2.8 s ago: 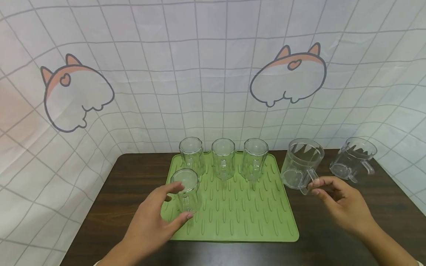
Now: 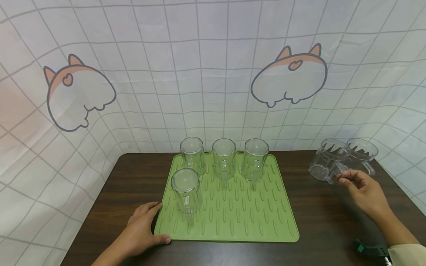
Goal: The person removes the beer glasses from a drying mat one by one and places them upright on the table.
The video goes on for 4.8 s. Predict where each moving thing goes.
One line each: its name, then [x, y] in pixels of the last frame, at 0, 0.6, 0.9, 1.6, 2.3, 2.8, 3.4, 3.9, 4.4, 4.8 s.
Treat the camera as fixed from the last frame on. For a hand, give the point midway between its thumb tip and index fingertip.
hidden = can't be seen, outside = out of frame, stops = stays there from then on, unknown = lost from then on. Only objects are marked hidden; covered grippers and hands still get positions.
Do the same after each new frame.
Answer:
right hand: [334, 176] [346, 174] [335, 171] [276, 180] [239, 191] [218, 200] [199, 209] [191, 215] [188, 214] [190, 212]

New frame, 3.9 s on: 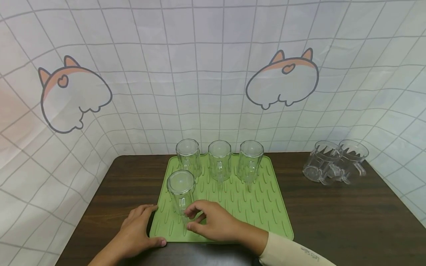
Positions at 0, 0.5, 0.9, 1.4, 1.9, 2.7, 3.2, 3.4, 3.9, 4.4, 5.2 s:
clear beer glass with handle: [183, 193] [183, 193] [184, 192] [195, 191] [213, 187] [232, 189] [236, 190] [237, 190] [236, 190] [235, 191] [231, 194]
right hand: [186, 217] [184, 216] [186, 213] [197, 212] [215, 209] [234, 212] [238, 213] stops

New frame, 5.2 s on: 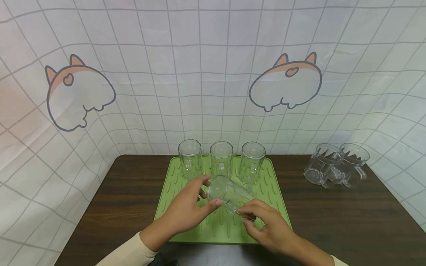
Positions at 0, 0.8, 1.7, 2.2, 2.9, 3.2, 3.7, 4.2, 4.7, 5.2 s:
clear beer glass with handle: [232, 195] [230, 194] [231, 189] [231, 189] [233, 191] [233, 192] [231, 193] [233, 194] [245, 191] [259, 190]
left hand: [216, 184] [217, 188] [214, 195] [215, 197] [220, 202] [220, 201] [221, 201] [223, 201] [213, 201] [197, 202]
right hand: [240, 213] [239, 211] [251, 204] [251, 205] [244, 208] [240, 211] [237, 214] [239, 217] [251, 215] [266, 213]

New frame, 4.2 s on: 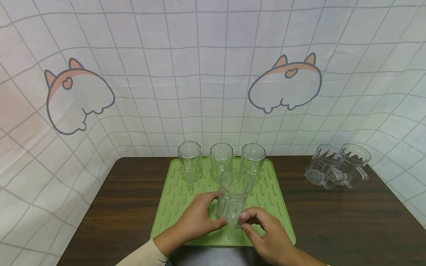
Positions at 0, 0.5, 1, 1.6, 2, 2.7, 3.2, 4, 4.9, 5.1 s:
clear beer glass with handle: [234, 196] [245, 194] [260, 192] [274, 188] [285, 182] [292, 172] [293, 170] [299, 168] stops
left hand: [223, 203] [214, 203] [197, 205] [184, 210] [174, 215] [168, 219] [168, 220] unknown
right hand: [240, 219] [251, 218] [266, 215] [280, 209] [291, 202] [299, 192] [301, 188] [305, 184] [310, 182] [306, 183]

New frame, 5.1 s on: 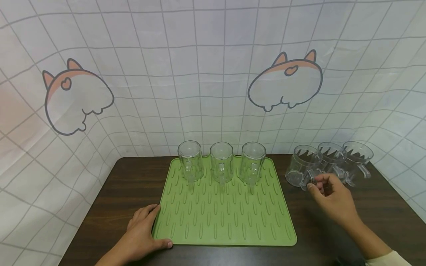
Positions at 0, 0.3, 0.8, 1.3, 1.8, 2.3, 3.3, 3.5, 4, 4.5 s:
clear beer glass with handle: [252, 163] [252, 163] [252, 163] [252, 163] [252, 163] [252, 163] [257, 173] [258, 175] [260, 179] [259, 182]
right hand: [308, 181] [294, 182] [273, 181] [261, 178] [254, 178] [251, 179] [257, 191] [259, 194] [262, 199] [263, 204]

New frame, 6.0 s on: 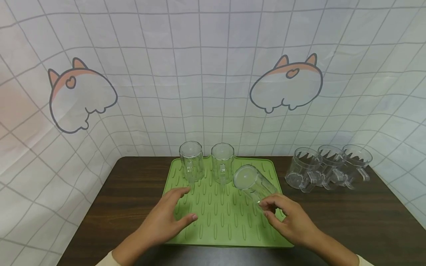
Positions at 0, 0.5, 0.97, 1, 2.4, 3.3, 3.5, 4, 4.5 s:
clear beer glass with handle: [256, 187] [253, 188] [252, 190] [251, 190] [247, 194] [243, 195] [242, 195] [240, 190] [240, 187]
left hand: [195, 198] [203, 196] [211, 194] [211, 194] [222, 186] [228, 186] [227, 187] [223, 188] [222, 190]
right hand: [260, 206] [258, 207] [258, 208] [258, 209] [252, 211] [249, 214] [250, 213] [255, 201] [261, 196]

